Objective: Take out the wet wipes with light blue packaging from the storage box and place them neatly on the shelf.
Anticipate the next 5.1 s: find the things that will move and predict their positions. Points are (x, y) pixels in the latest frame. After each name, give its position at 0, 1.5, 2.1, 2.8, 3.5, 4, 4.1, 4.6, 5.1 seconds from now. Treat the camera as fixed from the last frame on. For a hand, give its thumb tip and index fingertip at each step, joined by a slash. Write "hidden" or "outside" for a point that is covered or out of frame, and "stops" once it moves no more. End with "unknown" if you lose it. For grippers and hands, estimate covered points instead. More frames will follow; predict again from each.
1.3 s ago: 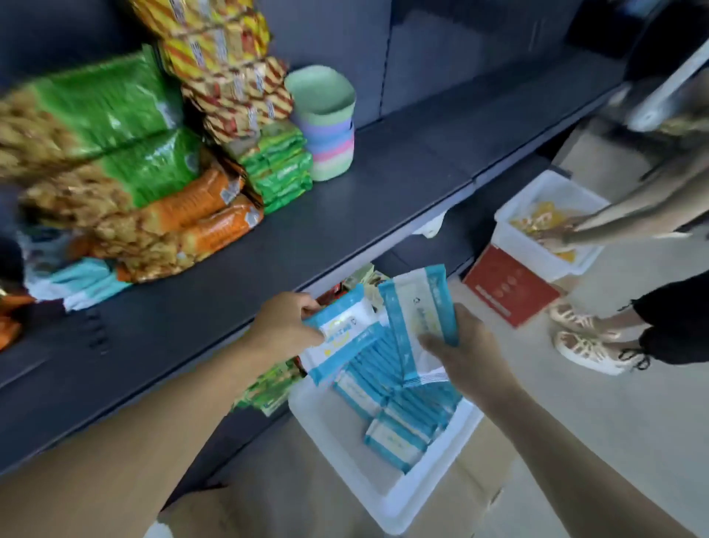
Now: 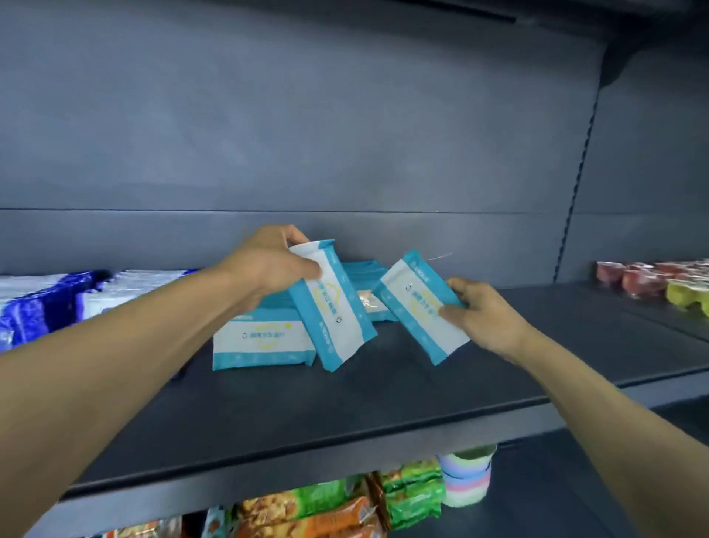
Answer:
light blue wet wipes pack: (332, 305) (344, 290) (369, 308) (366, 309) stops
light blue wet wipes pack: (422, 307) (377, 303) hidden hidden hidden hidden hidden hidden hidden
left hand: (322, 273)/(315, 257) (369, 258)/(375, 254) (337, 292)/(344, 287) (347, 306)/(342, 263) (414, 375)/(402, 347) outside outside outside outside
right hand: (441, 312)/(433, 309) (375, 286)/(370, 266) (393, 306)/(396, 303) (389, 312)/(402, 297) (461, 388)/(464, 363) outside outside outside outside

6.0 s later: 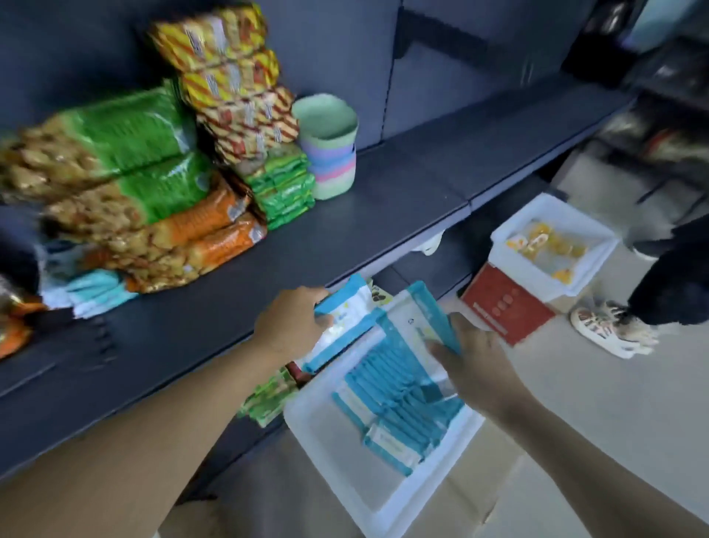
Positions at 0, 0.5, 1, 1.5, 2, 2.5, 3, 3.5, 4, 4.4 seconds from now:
light blue wet wipes pack: (341, 322) (249, 12) outside outside outside hidden hidden hidden hidden hidden
light blue wet wipes pack: (422, 335) (457, 31) outside outside outside outside outside outside outside outside
left hand: (332, 316)/(327, 316) outside outside outside outside outside outside outside outside (380, 211)/(366, 200)
right hand: (428, 336)/(441, 338) outside outside outside outside outside outside outside outside (432, 229)/(433, 202)

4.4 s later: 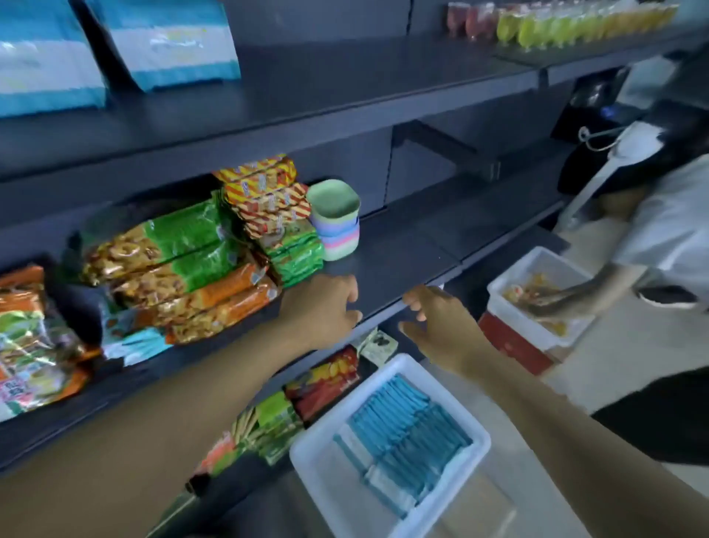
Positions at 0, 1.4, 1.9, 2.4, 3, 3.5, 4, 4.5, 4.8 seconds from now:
light blue wet wipes pack: hidden (364, 446) (351, 452) (322, 320) (206, 66) (188, 55) (157, 51) hidden hidden
light blue wet wipes pack: hidden (395, 479) (397, 452) (407, 306) (336, 52) (269, 32) (206, 53) (180, 55) (187, 57)
left hand: (361, 308)/(352, 297) (343, 463)/(351, 445) (347, 439)/(347, 429) (308, 298)/(313, 277) (182, 24)/(193, 17) (184, 52)/(172, 3) (124, 26)/outside (167, 72)/(132, 9) (166, 80)/(122, 0)
right hand: (400, 319)/(403, 296) (396, 519)/(397, 498) (403, 451)/(409, 438) (415, 296)/(419, 293) (349, 43)/(363, 54) (280, 34)/(287, 35) (214, 49)/(203, 42) (191, 50)/(187, 12) (227, 88)/(218, 17)

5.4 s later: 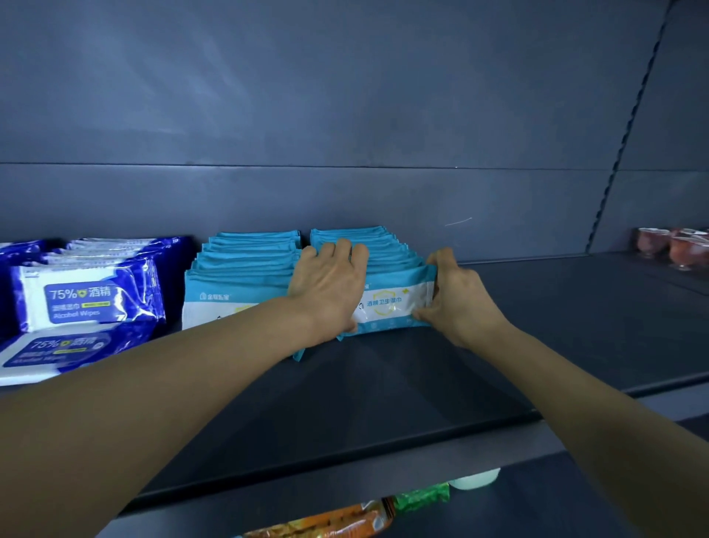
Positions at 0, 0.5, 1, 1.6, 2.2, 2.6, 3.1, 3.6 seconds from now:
left hand: (358, 320)/(355, 256) (361, 307)/(352, 246) (563, 495)/(549, 435) outside outside outside outside outside
right hand: (414, 309)/(427, 268) (426, 311)/(445, 264) (588, 499)/(587, 444) outside outside outside outside outside

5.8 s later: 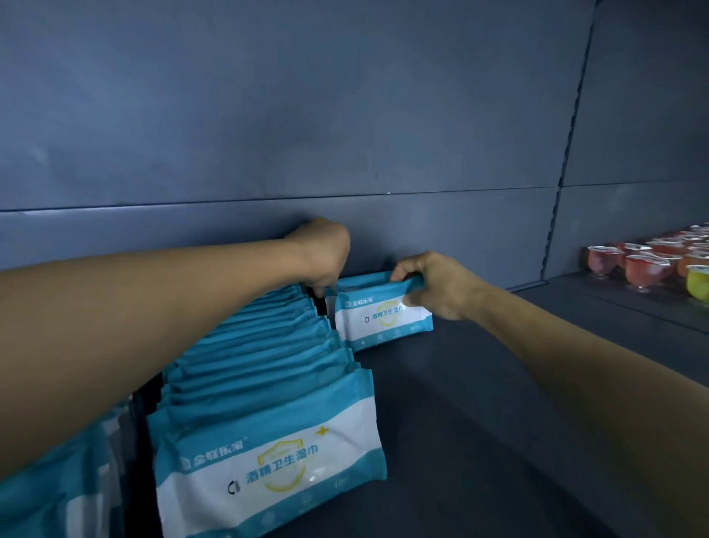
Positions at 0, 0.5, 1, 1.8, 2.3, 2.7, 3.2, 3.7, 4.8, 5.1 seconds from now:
light blue wet wipes pack: (383, 314) (374, 310) (371, 305) (377, 304) stops
left hand: (324, 286)/(328, 280) (347, 284)/(327, 278) (339, 306)/(333, 276) (359, 272)/(356, 252) unknown
right hand: (406, 297)/(390, 285) (405, 310)/(412, 279) (417, 297)/(421, 294) (456, 322)/(456, 280) outside unknown

